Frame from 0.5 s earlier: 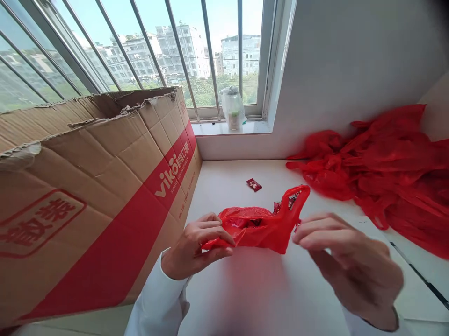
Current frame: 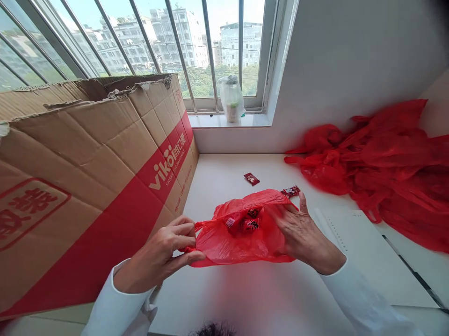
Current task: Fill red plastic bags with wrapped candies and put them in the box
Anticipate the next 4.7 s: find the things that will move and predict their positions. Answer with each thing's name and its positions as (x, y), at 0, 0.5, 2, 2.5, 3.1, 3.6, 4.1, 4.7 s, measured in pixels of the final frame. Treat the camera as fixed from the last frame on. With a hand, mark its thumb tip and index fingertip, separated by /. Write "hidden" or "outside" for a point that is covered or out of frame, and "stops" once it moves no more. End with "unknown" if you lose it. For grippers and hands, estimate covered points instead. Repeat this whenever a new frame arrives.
red plastic bag of candies: (242, 231) (249, 229) (238, 225) (242, 224) (236, 222) (236, 220) (236, 217) (242, 217)
left hand: (205, 258)/(194, 266) (227, 224)/(228, 229) (213, 205)/(218, 193) (214, 206)/(219, 193) (208, 208)/(221, 196) (211, 204)/(221, 195) (213, 202)/(222, 193) (218, 201)/(226, 194)
right hand: (270, 243)/(264, 212) (267, 244)/(277, 235) (272, 232)/(254, 223) (272, 230)/(260, 224) (253, 223)/(250, 227) (244, 224)/(240, 224) (256, 219)/(250, 207) (267, 226)/(258, 204)

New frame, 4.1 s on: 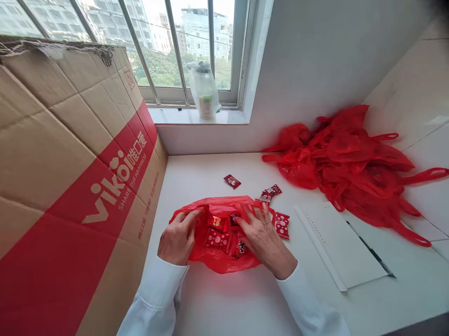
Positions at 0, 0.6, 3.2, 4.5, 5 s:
red plastic bag of candies: (223, 235) (230, 235) (237, 210) (228, 207) (221, 212)
left hand: (193, 221)/(203, 208) (199, 222)/(208, 209) (219, 241)/(220, 187) unknown
right hand: (245, 233)/(237, 220) (258, 240)/(247, 216) (279, 183)/(276, 167) (291, 171)/(290, 162) (252, 233)/(227, 234)

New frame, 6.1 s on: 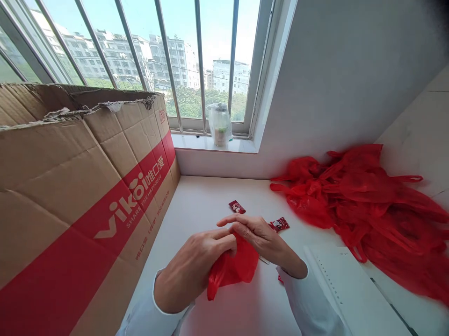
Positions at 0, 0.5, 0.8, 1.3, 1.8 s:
red plastic bag of candies: (236, 261) (237, 262) (233, 256) (231, 264) (227, 271)
left hand: (230, 250)/(235, 262) (231, 237)/(232, 240) (206, 257)/(194, 271) (194, 268)/(189, 272) (194, 277)/(199, 276)
right hand: (236, 223)/(220, 227) (243, 222)/(232, 225) (258, 219)/(255, 223) (249, 228)/(242, 216) (236, 254)/(231, 250)

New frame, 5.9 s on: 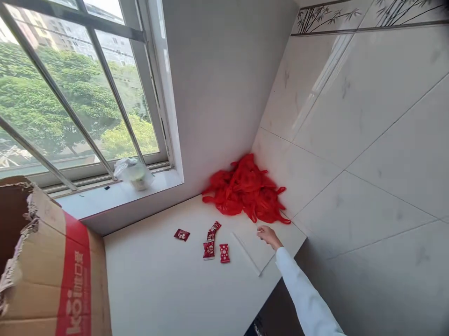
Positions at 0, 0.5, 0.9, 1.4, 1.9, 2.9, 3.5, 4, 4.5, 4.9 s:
red plastic bag of candies: (268, 211) (268, 211) (280, 210) (195, 316) (197, 311) (195, 325) (198, 316) (207, 313) outside (196, 329)

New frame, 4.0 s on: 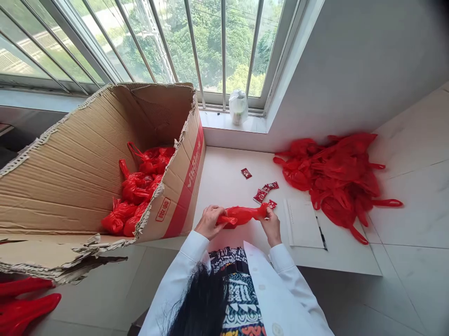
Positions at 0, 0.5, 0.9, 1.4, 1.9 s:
red plastic bag of candies: (240, 216) (228, 222) (231, 217) (227, 218) (237, 217)
left hand: (221, 223)/(225, 221) (213, 226)/(220, 229) (208, 246)/(210, 240) (213, 232)/(209, 242) (204, 232)/(211, 223)
right hand: (257, 212)/(259, 209) (229, 219)/(225, 224) (248, 218)/(252, 218) (230, 222)/(228, 217) (254, 232)/(247, 204)

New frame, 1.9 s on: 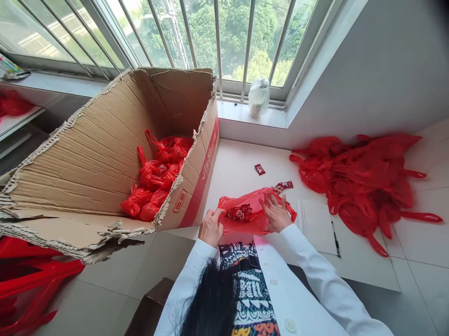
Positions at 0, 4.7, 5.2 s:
left hand: (216, 224)/(224, 216) (217, 231)/(218, 201) (230, 225)/(227, 206)

